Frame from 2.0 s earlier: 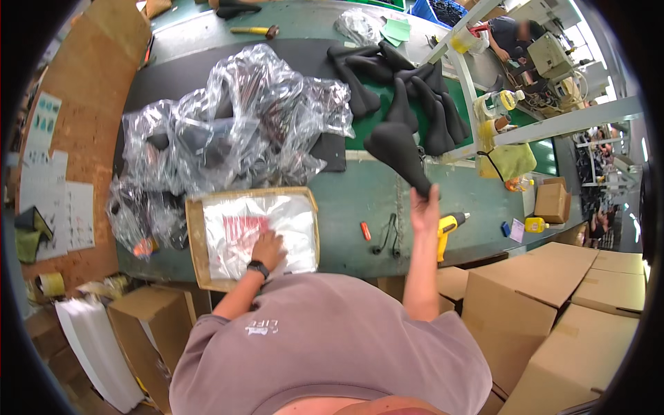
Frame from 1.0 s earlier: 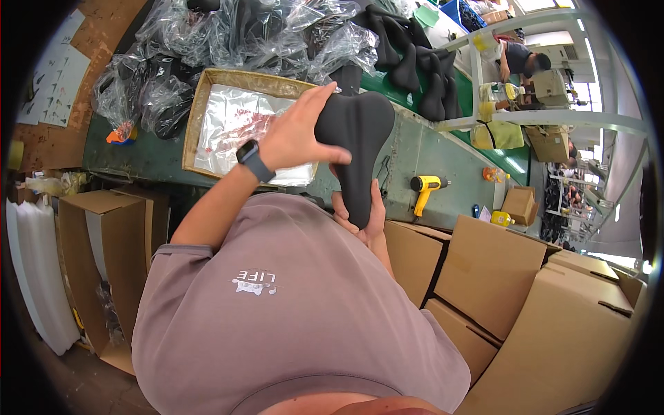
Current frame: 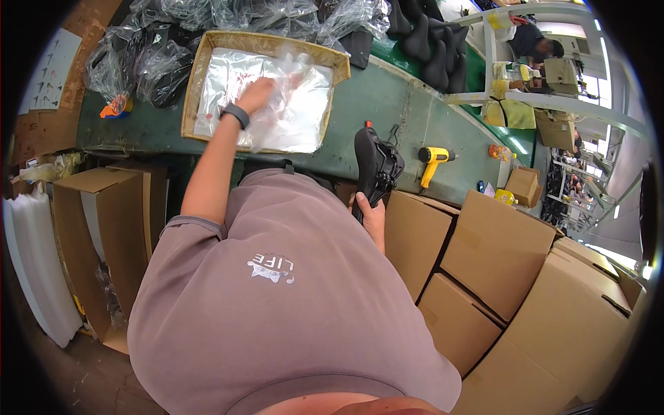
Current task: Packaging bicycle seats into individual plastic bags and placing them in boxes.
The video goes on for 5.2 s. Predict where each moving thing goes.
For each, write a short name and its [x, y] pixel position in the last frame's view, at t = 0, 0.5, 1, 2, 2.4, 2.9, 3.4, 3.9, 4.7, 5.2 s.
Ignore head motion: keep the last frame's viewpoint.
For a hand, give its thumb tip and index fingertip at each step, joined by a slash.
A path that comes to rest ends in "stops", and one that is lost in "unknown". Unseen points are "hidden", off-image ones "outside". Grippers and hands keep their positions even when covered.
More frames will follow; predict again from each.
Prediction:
black bicycle seat: [376, 166] [370, 159] [322, 120] [330, 85] [158, 13] hidden hidden hidden hidden hidden
black bicycle seat: [436, 71] [436, 71] [436, 71] [436, 71] [436, 71] [436, 71] [436, 71] [439, 88] [402, 103] [367, 136]
clear plastic bag with red print: [278, 99] [268, 99] [267, 101] [333, 92] [166, 13] hidden hidden hidden hidden hidden
clear plastic bag with red print: hidden hidden hidden hidden [288, 86] [325, 93] [313, 82] [306, 77] [272, 94] [272, 94]
left hand: [271, 84]/[273, 81] [298, 119]/[291, 112] [298, 128]/[296, 128] [304, 149]/[305, 144] [155, 14]/[172, 7] [355, 131]/[354, 119] [300, 60]/[297, 59] [318, 90]/[323, 70] [396, 105]/[407, 47] [361, 103]/[350, 93]
right hand: [359, 193]/[359, 195] [351, 184]/[358, 182] [319, 145]/[320, 136] [323, 127]/[333, 112] [327, 130]/[337, 100] [362, 130]/[362, 117] [412, 83]/[417, 77] [430, 67]/[437, 59] [415, 142]/[381, 148] [398, 183]/[363, 186]

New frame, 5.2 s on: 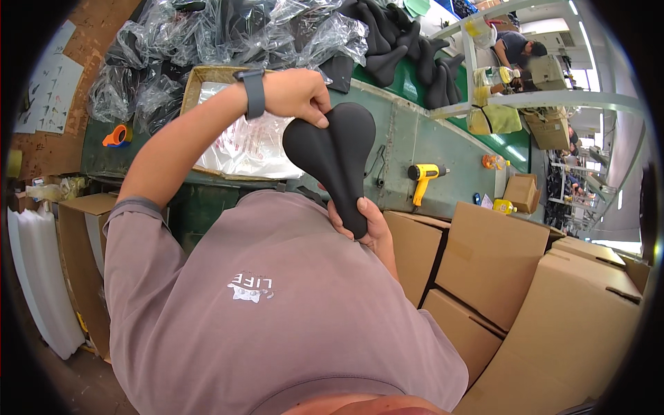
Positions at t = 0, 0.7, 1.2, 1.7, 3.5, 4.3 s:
black bicycle seat: [334, 156] [317, 176] [307, 176] [317, 172] [333, 168] [334, 171]
black metal roller tool: [378, 166] [378, 166] [378, 166] [378, 166] [378, 166] [345, 184]
left hand: [321, 124]/[310, 116] [307, 160]/[323, 125] [294, 167]/[305, 129] [308, 163]/[321, 124] [340, 172]/[337, 182] [325, 174]/[343, 186]
right hand: [365, 198]/[334, 204] [350, 212]/[318, 218] [339, 209]/[308, 216] [343, 206]/[302, 206] [352, 185]/[349, 194] [349, 175]/[361, 176]

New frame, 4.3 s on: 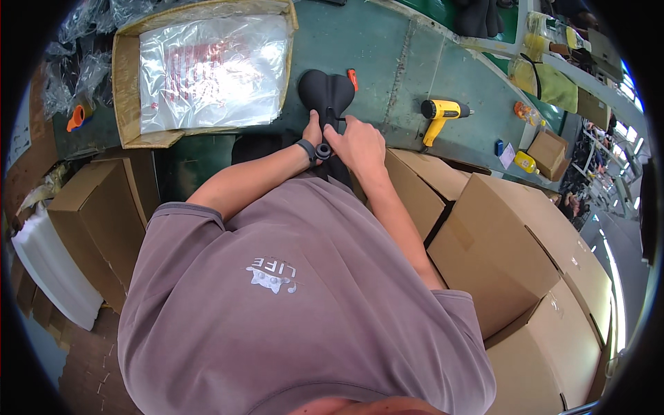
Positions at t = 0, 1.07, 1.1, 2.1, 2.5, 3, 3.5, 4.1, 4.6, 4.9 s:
black bicycle seat: [326, 101] [319, 98] [319, 98] [323, 97] [348, 87] [337, 143] [267, 99] [326, 91] [292, 81] [386, 119]
clear plastic bag with red print: [213, 73] [213, 73] [213, 73] [213, 73] [213, 73] [203, 74] [181, 134] [176, 126] [189, 167] [218, 163]
black metal roller tool: [329, 133] [325, 106] [324, 103] [357, 76] [393, 87] stops
left hand: [312, 109]/[335, 122] [313, 111]/[340, 131] [313, 111]/[340, 131] [315, 102]/[334, 119] [340, 131]/[342, 104] [244, 87]/[242, 88] [253, 154]/[261, 153] [131, 136]/[141, 131] [229, 142]/[239, 127] [197, 98]/[200, 70]
right hand: [332, 126]/[351, 123] [326, 96]/[345, 100] [327, 91]/[346, 96] [356, 71]/[371, 73] [357, 91]/[367, 89] [340, 149]/[329, 149] [267, 161]/[262, 140] [313, 163]/[299, 128] [282, 186]/[260, 140] [383, 189]/[360, 134]

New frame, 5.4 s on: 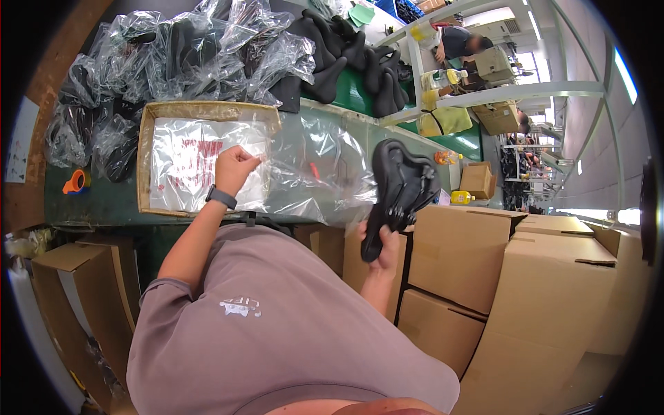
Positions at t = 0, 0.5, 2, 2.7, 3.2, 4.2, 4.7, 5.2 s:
black bicycle seat: [399, 189] [332, 151] [141, 24] hidden hidden hidden hidden hidden
black bicycle seat: [326, 81] [326, 81] [326, 89] [323, 139] [306, 158] [306, 167] [346, 199] [240, 170]
clear plastic bag with red print: [316, 171] [277, 170] [141, 24] hidden hidden hidden hidden hidden
left hand: [262, 158]/[256, 163] [261, 158]/[260, 162] [89, 35]/[81, 38] [238, 98]/[229, 80] [329, 127]/[331, 108] [250, 119]/[247, 126] [257, 168]/[249, 168] [216, 158]/[218, 157]
right hand: [382, 226]/[372, 204] [330, 186]/[326, 175] [333, 55]/[348, 65] [327, 151]/[329, 162] [334, 172]/[294, 189] [346, 207]/[298, 224] [317, 233]/[327, 220] [258, 193]/[265, 164]

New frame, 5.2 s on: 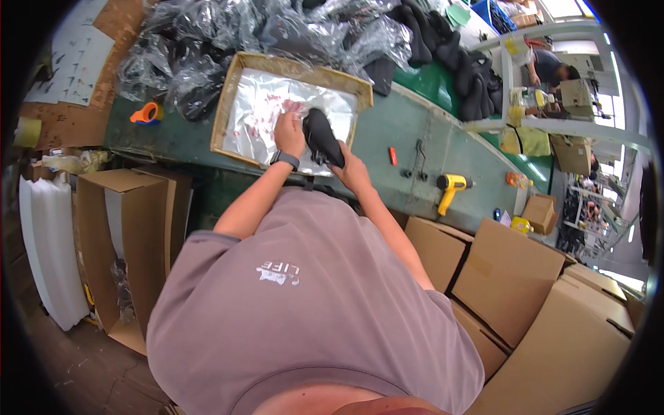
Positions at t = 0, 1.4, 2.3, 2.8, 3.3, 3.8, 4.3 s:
black bicycle seat: [473, 101] [473, 101] [455, 95] [376, 158] [372, 168] stops
clear plastic bag with red print: [285, 119] [299, 40] hidden hidden hidden hidden hidden
black metal roller tool: [417, 162] [417, 162] [417, 162] [417, 162] [417, 160] [385, 189] [380, 170]
left hand: [301, 119]/[303, 118] [329, 68]/[330, 54] [352, 84]/[353, 64] [374, 167]/[374, 179] [362, 172]/[369, 190] [364, 176]/[373, 192] [366, 176]/[374, 192]
right hand: [335, 163]/[348, 137] [440, 118]/[448, 118] [468, 118]/[464, 121] [404, 181]/[411, 180] [411, 169]/[424, 166] [386, 182]/[396, 190] [383, 165]/[395, 173]

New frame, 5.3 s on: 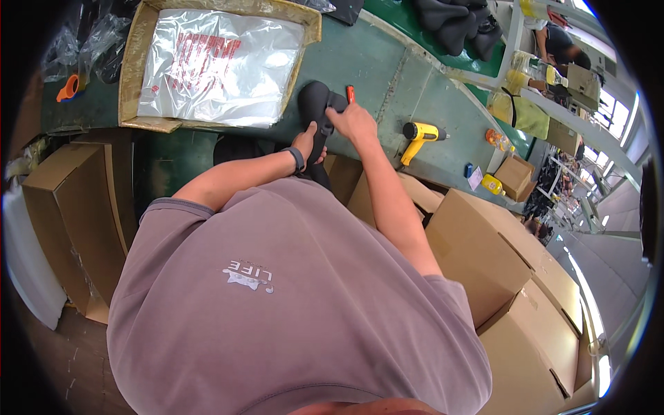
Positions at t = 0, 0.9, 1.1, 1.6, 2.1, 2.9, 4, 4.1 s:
black bicycle seat: [319, 112] [343, 99] [353, 97] [328, 153] [293, 99] [204, 116] hidden hidden
clear plastic bag with red print: [220, 68] [220, 68] [220, 68] [217, 61] [218, 61] [181, 107] hidden hidden
black metal roller tool: [329, 119] [392, 103] [378, 95] stops
left hand: [314, 121]/[324, 139] [319, 120]/[324, 128] [322, 146]/[326, 114] [274, 81]/[269, 82] [259, 74]/[258, 73] [184, 126]/[190, 127] [281, 57]/[270, 54] [281, 62]/[267, 58]
right hand: [331, 111]/[350, 120] [386, 105]/[400, 100] [348, 119]/[348, 105] [319, 160]/[319, 161] [287, 130]/[297, 115] [249, 137]/[263, 81] [365, 109]/[374, 102] [373, 99]/[382, 94]

